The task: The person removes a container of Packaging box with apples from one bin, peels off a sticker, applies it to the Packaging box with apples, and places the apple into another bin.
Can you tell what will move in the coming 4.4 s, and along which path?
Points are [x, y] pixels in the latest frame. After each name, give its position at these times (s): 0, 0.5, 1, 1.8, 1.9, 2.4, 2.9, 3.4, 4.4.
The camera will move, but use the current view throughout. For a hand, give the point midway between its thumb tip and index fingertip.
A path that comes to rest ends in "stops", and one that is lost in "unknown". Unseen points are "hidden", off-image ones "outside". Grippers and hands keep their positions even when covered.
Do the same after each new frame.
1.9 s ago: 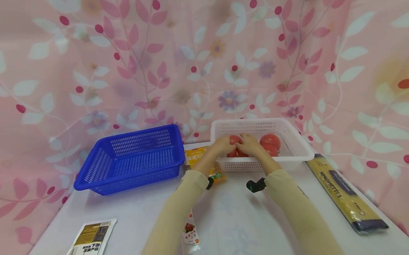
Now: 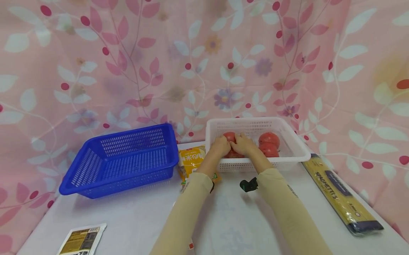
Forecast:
clear plastic box of red fruit: [231, 144] [232, 144] [233, 139] [223, 141] [221, 148] [218, 194] [216, 232] [215, 234] [217, 236]
sticker backing strip: [192, 244] [192, 244] [192, 244] [192, 244] [192, 244] [192, 244] [192, 244] [192, 244] [181, 236]
left hand: [225, 141] [224, 141] [226, 133] [215, 135] [213, 143] [212, 195] [212, 243] [208, 245] [178, 217]
right hand: [232, 138] [231, 137] [233, 131] [225, 134] [223, 141] [226, 193] [225, 234] [225, 236] [219, 219]

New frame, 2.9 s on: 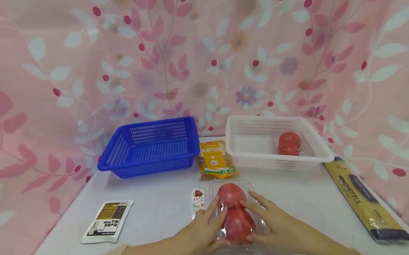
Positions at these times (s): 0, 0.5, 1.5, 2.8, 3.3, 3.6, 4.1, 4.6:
white fruit sticker: [198, 198] [198, 198] [199, 198] [218, 177] [219, 181] [218, 179] [233, 174] [233, 188]
sticker backing strip: [196, 210] [196, 210] [202, 214] [215, 190] [215, 186] [215, 185] [196, 196] [183, 206]
left hand: [229, 226] [225, 227] [197, 202] [209, 182] [212, 187] [207, 187] [193, 197] [180, 199]
right hand: [242, 219] [241, 221] [236, 205] [217, 190] [224, 195] [230, 193] [243, 183] [240, 198]

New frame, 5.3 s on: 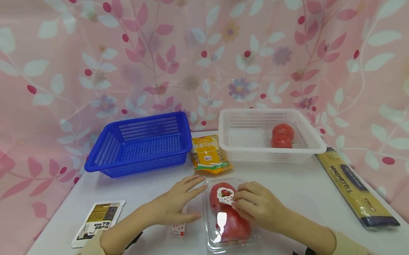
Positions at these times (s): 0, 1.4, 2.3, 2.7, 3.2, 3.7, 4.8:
white fruit sticker: [226, 196] [224, 199] [226, 206] [226, 206] [226, 206] [226, 206] [226, 202]
left hand: [203, 201] [219, 231] [215, 239] [209, 240] [210, 220] [215, 217] [224, 217]
right hand: [233, 209] [227, 226] [232, 240] [238, 247] [238, 216] [242, 210] [234, 217]

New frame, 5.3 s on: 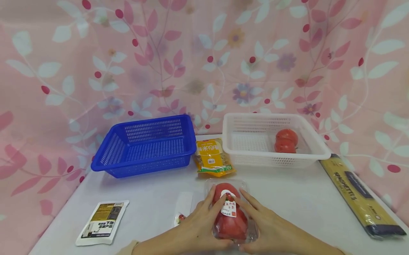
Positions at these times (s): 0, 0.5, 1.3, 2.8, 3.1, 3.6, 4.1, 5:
clear plastic box of red fruit: [229, 212] [224, 200] [183, 153] [138, 146] [139, 148] [140, 145] stops
white fruit sticker: [228, 203] [222, 191] [182, 145] [136, 136] [137, 139] stops
left hand: [230, 219] [224, 207] [181, 161] [131, 143] [133, 146] [134, 150] [135, 151] [131, 147]
right hand: [234, 221] [228, 209] [186, 161] [135, 143] [137, 145] [139, 148] stops

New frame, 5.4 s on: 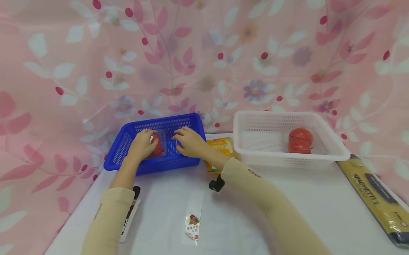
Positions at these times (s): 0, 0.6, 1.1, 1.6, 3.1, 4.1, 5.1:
clear plastic box of red fruit: [300, 141] [300, 141] [300, 141] [301, 141] [293, 138] [288, 125] [253, 177]
left hand: [156, 136] [234, 125] [282, 136] [299, 141] [292, 141] [288, 129] [245, 201]
right hand: [173, 142] [243, 127] [290, 133] [298, 136] [292, 137] [291, 123] [262, 184]

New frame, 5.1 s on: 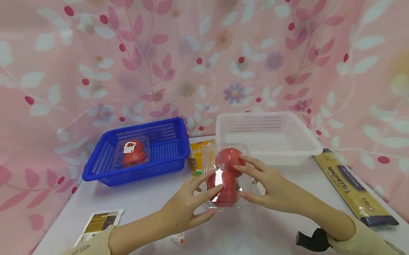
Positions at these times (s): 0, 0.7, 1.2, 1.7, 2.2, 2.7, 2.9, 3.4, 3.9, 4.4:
clear plastic box of red fruit: [226, 176] [215, 210] stops
sticker backing strip: [178, 237] [178, 237] [178, 237] [178, 237] [178, 237] [180, 225] [181, 225] [179, 225] [169, 187] [184, 180]
left hand: [219, 200] [209, 240] [208, 240] [204, 239] [175, 203] [180, 214] [181, 218] [178, 218] [171, 186] [195, 178]
right hand: [236, 182] [226, 216] [226, 215] [227, 215] [232, 209] [233, 209] [232, 210] [230, 212] [222, 199] [208, 188]

